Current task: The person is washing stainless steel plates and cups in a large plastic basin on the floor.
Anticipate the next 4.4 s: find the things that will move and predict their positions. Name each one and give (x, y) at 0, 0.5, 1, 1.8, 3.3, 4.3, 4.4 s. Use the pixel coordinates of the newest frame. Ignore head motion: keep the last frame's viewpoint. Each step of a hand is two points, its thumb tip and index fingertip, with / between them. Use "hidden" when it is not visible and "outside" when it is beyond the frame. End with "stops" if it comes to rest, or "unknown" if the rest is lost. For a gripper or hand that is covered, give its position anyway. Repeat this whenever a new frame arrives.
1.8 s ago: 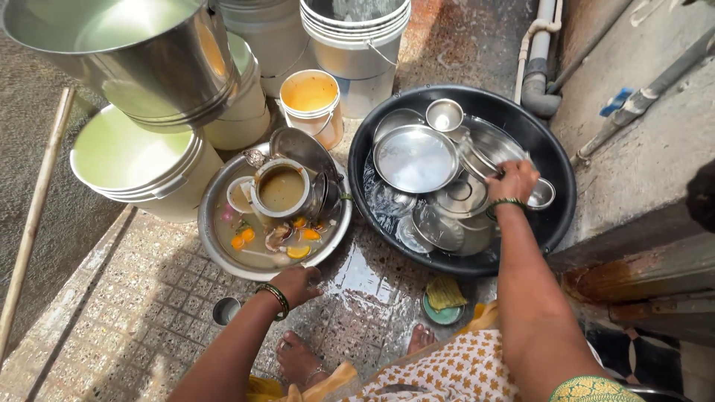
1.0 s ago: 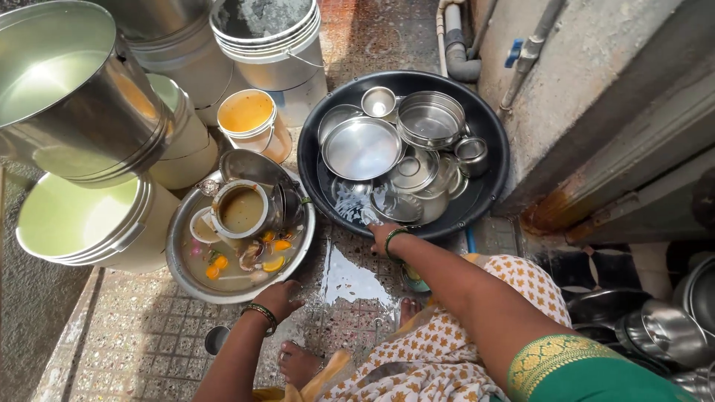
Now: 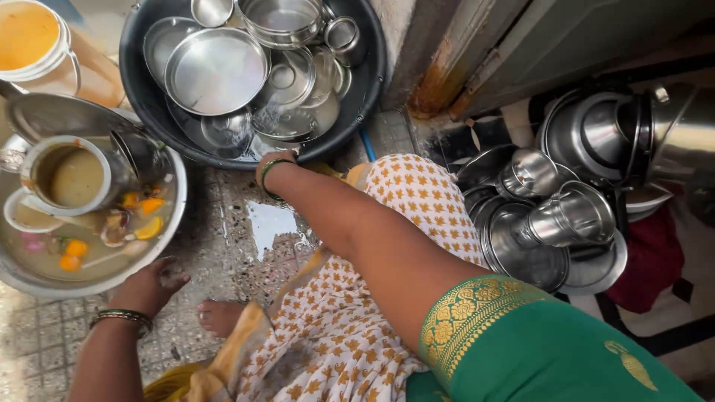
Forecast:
large flat steel plate with straight rim: (216, 71) (216, 71) (263, 104) (246, 140) (169, 136) (192, 139) (159, 128)
left hand: (188, 279)/(173, 261) (216, 208)/(206, 189) (224, 165)/(217, 146) (208, 163)/(197, 139) (253, 166)/(255, 143) (259, 180)/(267, 151) (255, 168)/(251, 140)
right hand: (270, 181)/(273, 175) (292, 104)/(293, 108) (317, 108)/(331, 95) (285, 121)/(261, 94) (249, 110)/(246, 102) (255, 91)/(244, 78) (246, 104)/(242, 82)

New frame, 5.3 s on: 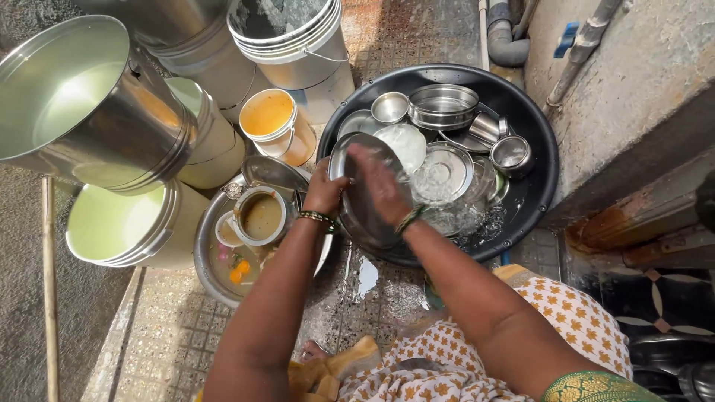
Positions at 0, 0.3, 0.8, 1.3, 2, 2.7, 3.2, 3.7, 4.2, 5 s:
large flat steel plate with straight rim: (369, 190) (375, 190) (385, 170) outside outside outside outside outside outside outside
left hand: (350, 185)/(343, 160) (344, 198)/(335, 172) (333, 199)/(329, 173) (367, 217)/(371, 199) (356, 210)/(357, 198) (357, 217)/(359, 205) (358, 221)/(362, 207) (359, 226)/(362, 211) (363, 229)/(366, 215) (368, 237)/(370, 224)
right hand: (378, 163)/(370, 144) (405, 161)/(418, 145) (432, 151)/(431, 143) outside outside outside outside outside outside outside

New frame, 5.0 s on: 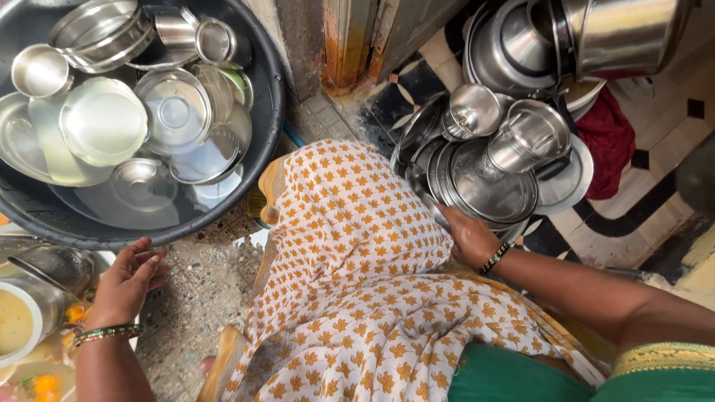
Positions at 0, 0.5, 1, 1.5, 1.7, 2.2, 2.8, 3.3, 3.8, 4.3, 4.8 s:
large flat steel plate with straight rim: (438, 210) (438, 200) (426, 194) (426, 194) (426, 194) hidden hidden hidden hidden hidden hidden
steel plate with curved rim: (208, 150) (208, 150) (208, 150) (208, 150) (208, 150) (208, 150) (208, 150) (213, 151) (186, 116) (37, 59) (79, 184)
left hand: (154, 259)/(149, 242) (153, 260)/(150, 241) (169, 256)/(163, 236) (177, 261)/(168, 240) (178, 261)/(170, 240) (173, 259)/(162, 241) (220, 256)/(197, 227) (214, 258)/(200, 227) (204, 252)/(194, 226) stops
right hand: (453, 245)/(438, 206) (451, 250)/(443, 221) (453, 217)/(465, 185) (453, 230)/(455, 200) (450, 232)/(451, 201) (408, 173)/(405, 167) (212, 118)/(226, 123) (252, 143)/(253, 145) (208, 90)/(220, 72) outside (103, 134)/(64, 126)

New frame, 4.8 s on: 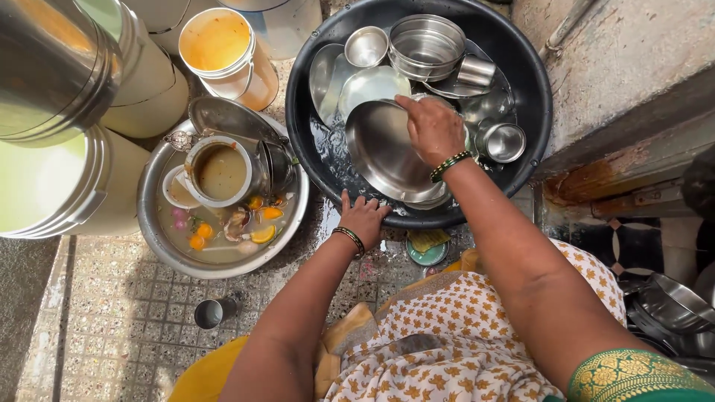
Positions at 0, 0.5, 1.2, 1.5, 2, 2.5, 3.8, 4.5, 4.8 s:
steel plate with curved rim: (397, 151) (382, 170) (371, 146) (361, 122) (347, 143) (348, 146) (356, 150) (601, 288) outside
left hand: (381, 232)/(389, 209) (381, 235)/(387, 212) (407, 166)/(399, 129) (393, 201)/(392, 157) (372, 185)/(386, 169) (367, 191)/(387, 170) (323, 160)/(314, 142) (363, 226)/(374, 194) (364, 228)/(372, 195)
right hand: (412, 119)/(398, 100) (399, 148)/(385, 127) (424, 122)/(418, 110) (417, 116)/(416, 102) (393, 120)/(384, 106) (395, 116)/(387, 95) (403, 114)/(387, 123) unknown

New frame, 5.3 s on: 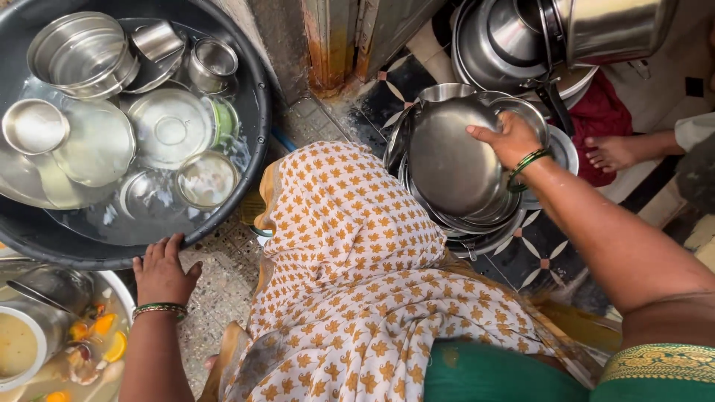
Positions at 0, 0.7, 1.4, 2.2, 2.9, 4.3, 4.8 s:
steel plate with curved rim: (456, 156) (507, 232) (505, 217) hidden hidden hidden hidden
shallow rounded steel plate: (45, 173) (45, 173) (45, 173) (45, 173) (45, 173) (101, 162) (179, 175)
left hand: (199, 268)/(178, 235) (196, 262)/(175, 227) (197, 261)/(175, 228) (192, 255)/(183, 245) (128, 191)/(105, 195) (20, 234)/outside (87, 227)/(50, 222)
right hand: (468, 131)/(492, 129) (527, 239)/(496, 220) (531, 230)/(513, 221) (363, 147)/(359, 135) (232, 228)/(209, 218) (146, 138)/(151, 130) (187, 141)/(145, 127)

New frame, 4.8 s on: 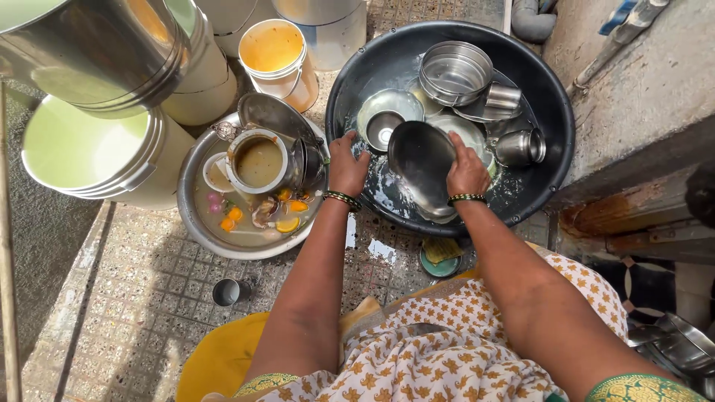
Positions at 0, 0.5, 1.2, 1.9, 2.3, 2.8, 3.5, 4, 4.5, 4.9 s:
shallow rounded steel plate: (425, 168) (421, 176) (398, 151) (376, 143) (357, 131) (357, 124) (381, 139) (401, 155) (400, 158) (390, 166)
left hand: (366, 152)/(353, 132) (408, 197)/(400, 171) (417, 171)/(411, 129) (406, 197)/(421, 177) (404, 184)/(415, 161) (404, 187)/(419, 164) (408, 185)/(420, 158) (397, 189)/(403, 187) (379, 152)/(371, 132) (358, 165)/(350, 160)
right hand: (461, 157)/(454, 130) (465, 164)/(468, 156) (455, 145)/(447, 140) (435, 133)/(424, 121) (428, 129)/(414, 118) (433, 126)/(427, 109) (438, 123)/(429, 102) (460, 136)/(449, 138) (409, 128)/(419, 101) (436, 135)/(431, 144)

